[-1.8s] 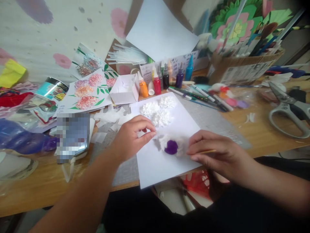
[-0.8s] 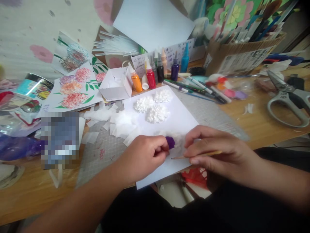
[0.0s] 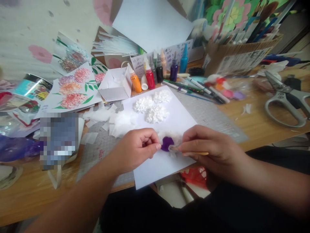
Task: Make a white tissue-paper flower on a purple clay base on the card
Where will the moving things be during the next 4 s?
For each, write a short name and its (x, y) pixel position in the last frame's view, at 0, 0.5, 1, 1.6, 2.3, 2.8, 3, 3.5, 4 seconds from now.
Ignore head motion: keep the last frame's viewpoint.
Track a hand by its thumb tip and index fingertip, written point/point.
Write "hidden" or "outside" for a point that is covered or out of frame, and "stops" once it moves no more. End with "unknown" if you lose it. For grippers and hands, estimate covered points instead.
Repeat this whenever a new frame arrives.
thin wooden stick: (191, 152) (199, 148) (193, 150) (192, 148) (185, 157) (185, 154) (185, 154) (194, 145) (197, 144)
small white tissue square: hidden (130, 137) (133, 136) (161, 158) (167, 154) (166, 152) (166, 152) (166, 153) hidden
left hand: (158, 144)/(155, 148) (134, 145)/(131, 138) (129, 138)/(127, 140) (158, 158)/(160, 154) (161, 154)/(162, 152) (164, 158)/(162, 155) (163, 159)/(161, 156) (129, 132)/(128, 134) (132, 137)/(128, 136)
right hand: (188, 151)/(178, 155) (194, 151)/(188, 150) (188, 153)/(182, 155) (187, 151)/(181, 153) (183, 159)/(175, 160) (184, 154)/(173, 156) (182, 153)/(171, 155) (191, 147)/(183, 148) (194, 148)/(187, 147)

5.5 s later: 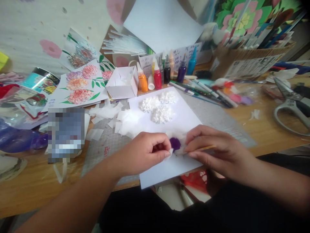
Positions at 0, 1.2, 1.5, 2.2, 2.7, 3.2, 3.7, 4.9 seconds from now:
thin wooden stick: (196, 150) (194, 157) (193, 159) (212, 148) (194, 156) (195, 153) (199, 155) (191, 164)
small white tissue square: hidden hidden hidden (140, 137) (157, 146) (172, 152) stops
left hand: (169, 154)/(167, 156) (164, 149)/(164, 154) (138, 127)/(136, 128) (141, 136)/(136, 138) (150, 148)/(145, 150) (165, 156)/(164, 155) (165, 153)/(164, 151) (163, 159)/(172, 152)
right hand: (192, 153)/(187, 155) (190, 154)/(180, 157) (192, 156)/(180, 157) (202, 149)/(194, 148) (189, 157)/(181, 159) (193, 156)/(183, 156) (194, 157)/(185, 156) (192, 161)/(182, 161)

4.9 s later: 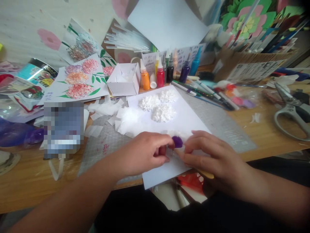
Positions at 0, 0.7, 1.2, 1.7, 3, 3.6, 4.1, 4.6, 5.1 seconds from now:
thin wooden stick: (194, 164) (196, 161) (195, 162) (197, 162) (200, 162) (200, 162) (201, 162) (200, 160) (195, 152)
small white tissue square: hidden hidden hidden hidden (128, 125) (133, 118) (132, 120) (139, 125) (162, 151)
left hand: (164, 158)/(174, 152) (140, 131)/(140, 123) (134, 129)/(138, 123) (134, 126)/(126, 125) (134, 117)/(130, 115) (132, 113)/(135, 108) (132, 114)/(131, 116) (137, 115)/(137, 115) (163, 144)/(163, 147)
right hand: (194, 161)/(184, 162) (196, 157)/(183, 160) (195, 158)/(182, 160) (195, 159)/(182, 159) (198, 160)/(185, 160) (199, 157)/(184, 159) (198, 159)/(185, 160) (197, 159)/(186, 159) (192, 155)/(183, 153)

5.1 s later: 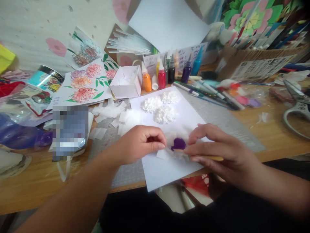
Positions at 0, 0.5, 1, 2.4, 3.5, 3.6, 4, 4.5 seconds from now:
thin wooden stick: (198, 155) (201, 159) (191, 152) (194, 161) stops
small white tissue square: (165, 153) (174, 153) (174, 150) hidden hidden hidden hidden hidden
left hand: (165, 146)/(165, 149) (171, 144)/(173, 148) (171, 146)/(173, 150) (137, 132)/(139, 125) (133, 128)/(136, 127) (132, 127)/(134, 128) (134, 122)/(136, 125) (130, 123)/(136, 116)
right hand: (195, 157)/(186, 156) (199, 161)/(190, 161) (189, 153)/(182, 156) (194, 159)/(181, 158) (194, 161)/(182, 161) stops

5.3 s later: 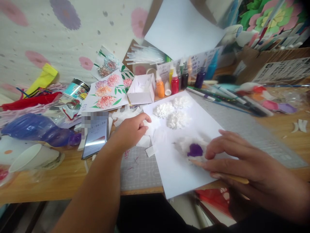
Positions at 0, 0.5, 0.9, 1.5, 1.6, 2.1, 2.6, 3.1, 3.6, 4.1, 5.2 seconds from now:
thin wooden stick: (218, 172) (221, 172) (229, 164) (213, 168) (212, 170) (222, 163) (236, 171) (241, 170) (256, 146) (229, 149) (232, 147)
small white tissue square: (148, 126) (189, 157) (194, 158) (193, 158) (192, 158) (197, 160) hidden hidden hidden hidden hidden
small white tissue square: hidden hidden hidden hidden hidden hidden (146, 126) (151, 126) (203, 155) (201, 157) (195, 155)
left hand: (146, 127)/(149, 124) (182, 154)/(183, 151) (184, 153)/(185, 155) (184, 153)/(185, 156) (183, 152)/(184, 155) (174, 148)/(175, 151) (151, 128)/(150, 122) (152, 122)/(154, 124) (193, 147)/(190, 148) (193, 148)/(190, 151) (156, 131)/(159, 126)
right hand: (216, 172)/(202, 171) (216, 169)/(203, 169) (224, 167)/(211, 164) (208, 164)/(199, 165) (208, 165)/(198, 165) (218, 165)/(207, 164) (230, 170)/(215, 166) (234, 168)/(219, 164) (249, 147)/(243, 148) (222, 151)/(218, 153) (226, 151)/(219, 150)

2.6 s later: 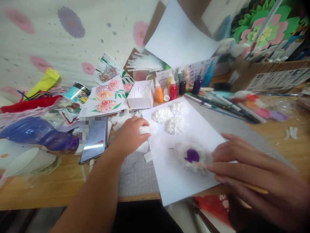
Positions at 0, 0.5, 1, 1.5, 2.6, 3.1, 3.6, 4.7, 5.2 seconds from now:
thin wooden stick: (230, 177) (234, 176) (247, 153) (223, 155) (225, 154) (227, 155) (218, 163) (217, 157) (214, 154)
small white tissue square: (145, 131) (150, 131) (199, 161) (197, 163) (191, 161) hidden hidden hidden hidden
small white tissue square: hidden hidden hidden hidden (151, 133) (155, 135) (163, 136) (189, 157) (189, 157)
left hand: (149, 133)/(148, 127) (150, 127)/(152, 129) (189, 153)/(186, 154) (189, 154)/(187, 157) (155, 136)/(157, 131) (156, 137)/(154, 138) (164, 141)/(166, 132) (184, 154)/(185, 154) (182, 154)/(184, 155)
right hand: (225, 176)/(210, 172) (228, 174)/(213, 170) (240, 154)/(235, 154) (216, 157)/(213, 160) (220, 158)/(213, 156) (219, 159)/(212, 157) (209, 164)/(202, 164) (208, 160)/(201, 157) (207, 158)/(203, 158)

